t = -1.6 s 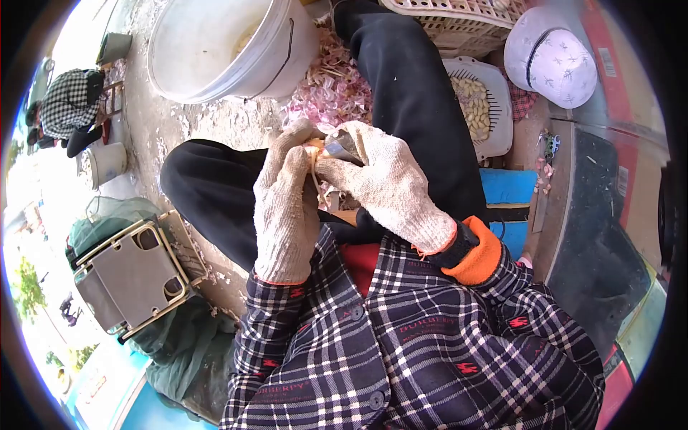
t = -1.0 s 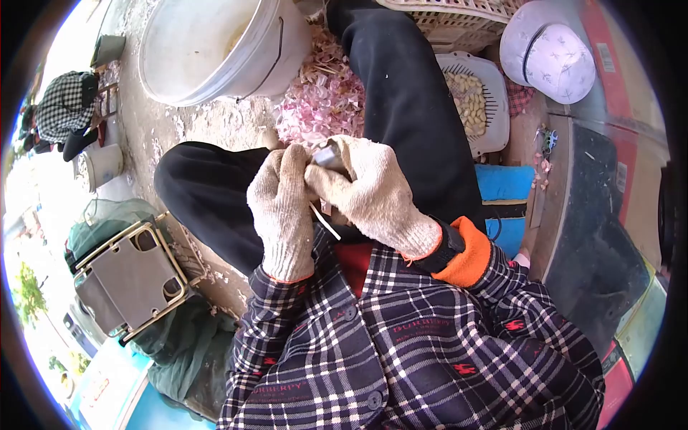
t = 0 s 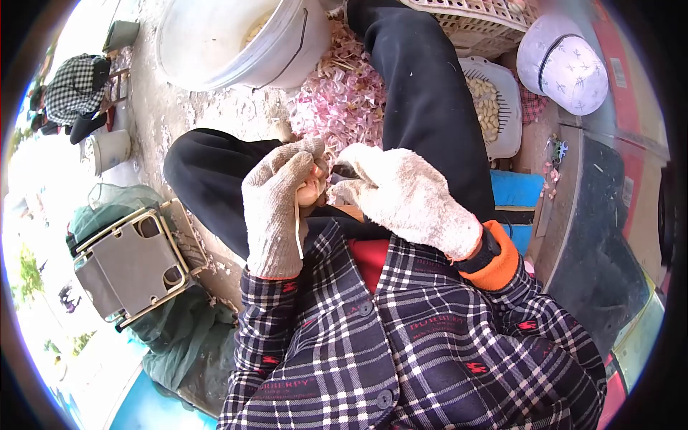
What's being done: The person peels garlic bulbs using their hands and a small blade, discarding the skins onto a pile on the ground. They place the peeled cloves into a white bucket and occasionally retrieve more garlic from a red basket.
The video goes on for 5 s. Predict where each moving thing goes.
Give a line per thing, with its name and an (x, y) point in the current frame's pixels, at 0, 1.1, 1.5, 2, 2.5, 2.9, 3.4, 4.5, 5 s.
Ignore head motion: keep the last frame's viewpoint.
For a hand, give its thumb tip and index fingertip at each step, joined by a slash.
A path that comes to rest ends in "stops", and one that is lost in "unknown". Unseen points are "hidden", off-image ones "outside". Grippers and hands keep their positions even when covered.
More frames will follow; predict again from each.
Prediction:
small metal blade: (343, 172) (346, 177) (343, 181) (353, 148) (369, 153) (382, 141) (373, 154) hidden (358, 157)
garlic bulb with stalk: (308, 191) (325, 206) (320, 208) (300, 194) (326, 205) (324, 197) (328, 206) (434, 133) (323, 156)
garlic clove: (317, 171) (328, 172) (327, 175) (330, 181) (339, 186) (341, 170) (343, 174) hidden hidden
left hand: (306, 155)/(317, 146) (326, 174)/(325, 155) (321, 180)/(322, 158) (329, 186)/(321, 167) (330, 174)/(320, 159) (321, 160)/(324, 147) (331, 164)/(344, 154) (468, 72)/(460, 74) (307, 119)/(313, 105)
right hand: (340, 186)/(346, 161) (343, 187)/(349, 195) (337, 184)/(345, 196) (346, 160)/(339, 155) (351, 170)/(350, 171) (359, 155)/(359, 163) (354, 162)/(350, 156) (373, 134)/(366, 140) (335, 168)/(338, 133)

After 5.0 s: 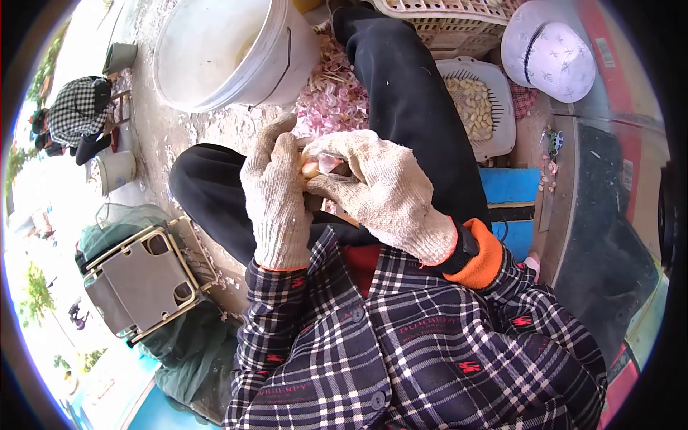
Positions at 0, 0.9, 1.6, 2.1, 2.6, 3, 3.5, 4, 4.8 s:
small metal blade: (339, 167) (338, 164) (350, 166) (343, 154) (347, 155) (327, 178) (332, 185) (337, 171) (333, 163)
garlic bulb with stalk: (310, 168) (316, 184) (313, 206) (309, 210) (313, 216) (296, 208) (301, 215) (317, 208) hidden
garlic clove: hidden hidden (335, 158) (323, 160) (327, 171) (308, 175) (315, 192) (318, 178) (304, 173)
left hand: (291, 135)/(298, 121) (306, 141)/(305, 129) (304, 162)/(336, 157) (303, 165)/(327, 161) (315, 176)/(330, 179) (288, 165)/(308, 168) (305, 172)/(315, 178) (313, 166)/(321, 161) (311, 180)/(304, 155)
right hand: (319, 178)/(319, 146) (322, 178)/(322, 150) (334, 164)/(330, 148) (335, 167)/(338, 141) (344, 162)/(351, 134) (330, 183)/(328, 166) (330, 196)/(329, 185) (333, 179)/(336, 176) (337, 176)/(332, 157)

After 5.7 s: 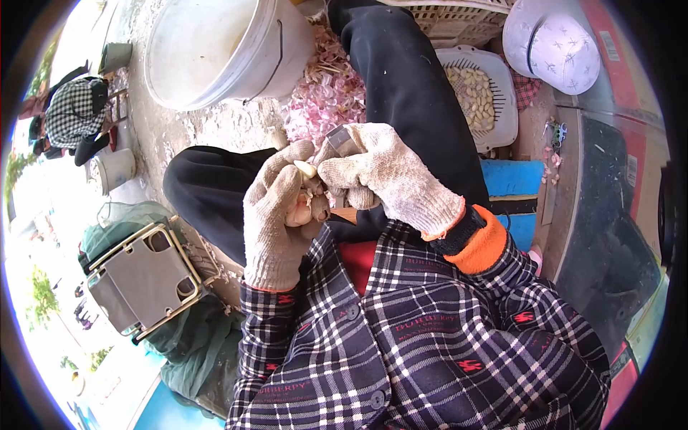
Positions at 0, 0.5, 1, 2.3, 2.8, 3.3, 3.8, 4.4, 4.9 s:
small metal blade: (340, 139) (339, 145) (346, 149) hidden hidden (336, 142) (326, 179) (359, 144) (351, 136)
garlic bulb with stalk: (300, 210) (299, 208) (307, 205) (454, 139) (335, 123) (309, 160) (309, 186) (299, 175) (306, 175)
garlic clove: (305, 169) (302, 169) (316, 166) (505, 64) hidden hidden hidden hidden hidden
left hand: (291, 169)/(306, 148) (282, 166)/(303, 153) (313, 169)/(321, 160) (491, 84)/(461, 70) (308, 105)/(323, 69) (295, 148)/(289, 112) (294, 149)/(295, 130) (283, 142)/(298, 127) (284, 131)/(288, 110)
right hand: (321, 162)/(324, 165) (321, 159)/(325, 157) (324, 167)/(333, 162) (334, 137)/(328, 140) (342, 136)/(337, 135) (311, 157)/(314, 153) (306, 190)/(307, 165) (323, 165)/(321, 131) (320, 154)/(310, 144)

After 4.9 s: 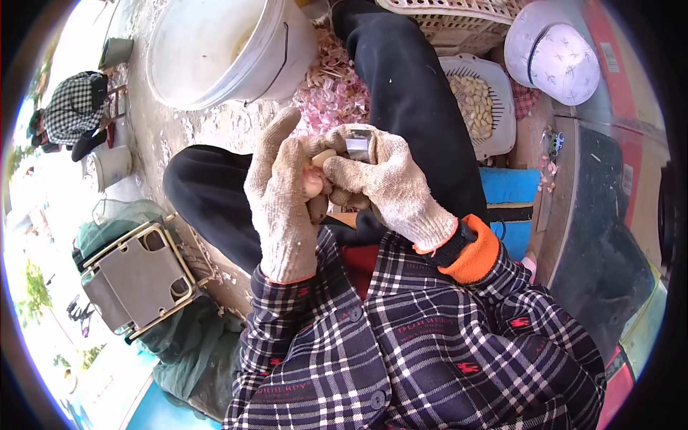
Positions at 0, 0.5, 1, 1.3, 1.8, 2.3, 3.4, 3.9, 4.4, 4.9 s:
small metal blade: (357, 144) (355, 141) (341, 149) (350, 130) (344, 140) (355, 111) (327, 136) (326, 152) (337, 140) (342, 119)
garlic bulb with stalk: (312, 182) (311, 191) hidden hidden hidden (284, 190) hidden hidden hidden hidden
garlic clove: (323, 158) (321, 162) hidden hidden hidden (310, 141) hidden hidden hidden hidden
left hand: (292, 137)/(294, 115) (295, 147)/(298, 125) (304, 148)/(307, 129) (313, 145)/(313, 123) (302, 167)/(316, 153) (269, 155)/(282, 138) (261, 162)/(273, 154) (289, 166)/(301, 155) (270, 160)/(281, 158) (299, 157)/(308, 146)
right hand: (327, 162)/(317, 151) (330, 155)/(323, 154) (318, 163)/(317, 158) (321, 150)/(321, 151) (325, 164)/(323, 153) (313, 139)/(311, 115) (295, 158)/(289, 158) (308, 179)/(300, 171) (308, 156)/(304, 155) (316, 141)/(311, 146)

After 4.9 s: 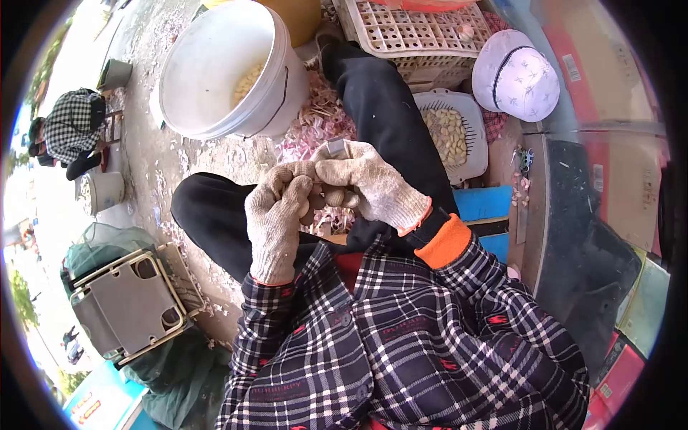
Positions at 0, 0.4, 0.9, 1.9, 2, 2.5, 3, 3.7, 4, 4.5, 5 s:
small metal blade: (337, 147) (327, 156) (344, 140) (433, 111) (475, 115) (483, 130) (324, 174) (300, 177) (293, 180) (287, 174) (269, 184)
garlic bulb with stalk: hidden hidden hidden (321, 185) (318, 176) (320, 169) hidden hidden hidden hidden hidden
left hand: (304, 176)/(309, 169) (302, 175)/(309, 166) (303, 185)/(309, 179) (321, 142)/(327, 145) (307, 140)/(323, 137) (298, 164)/(315, 151) (295, 166)/(306, 162) (262, 187)/(274, 197) (260, 200)/(268, 205) (263, 207)/(266, 203) (247, 211)/(254, 193)
right hand: (317, 164)/(312, 169) (314, 172)/(313, 177) (329, 152)/(320, 158) (410, 121)/(404, 117) (450, 121)/(448, 116) (464, 131)/(464, 130) (314, 185)/(310, 160) (279, 198)/(277, 194) (273, 200)/(270, 199) (272, 186)/(269, 190) (258, 200)/(251, 198)

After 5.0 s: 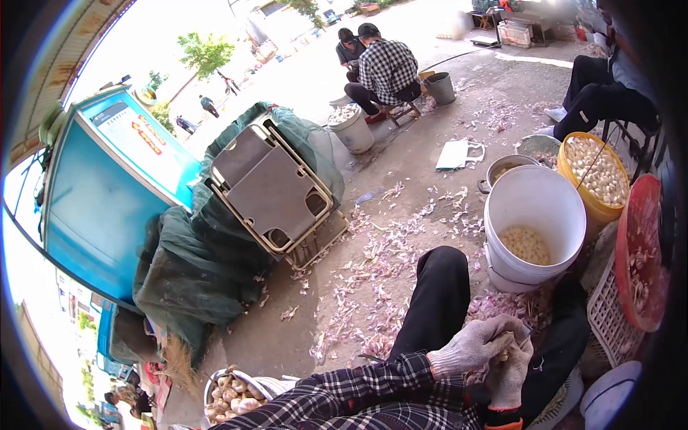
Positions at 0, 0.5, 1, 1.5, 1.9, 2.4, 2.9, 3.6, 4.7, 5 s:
small metal blade: (522, 333) (527, 325) (531, 316) (532, 326) (515, 338) (511, 343) (510, 349) (509, 353) (512, 356) (530, 348)
garlic clove: hidden hidden (515, 314) (511, 325) (509, 330) (507, 336) (510, 343) (506, 331) (500, 342) (503, 343)
left hand: (511, 334)/(515, 328) (509, 318)/(515, 328) (511, 315)/(512, 322) (511, 315)/(510, 327) (511, 318)/(507, 331) (514, 323)/(512, 331) (517, 332)/(515, 340) (509, 322)/(515, 332) (500, 349)/(508, 344) (505, 341)/(511, 339)
right hand: (511, 333)/(506, 326) (519, 331)/(512, 329) (519, 314)/(519, 315) (529, 327)/(528, 326) (511, 348)/(519, 334) (506, 352)/(514, 343) (508, 350)/(501, 353) (507, 354)/(498, 367) (507, 361)/(502, 365) (523, 352)/(517, 351)

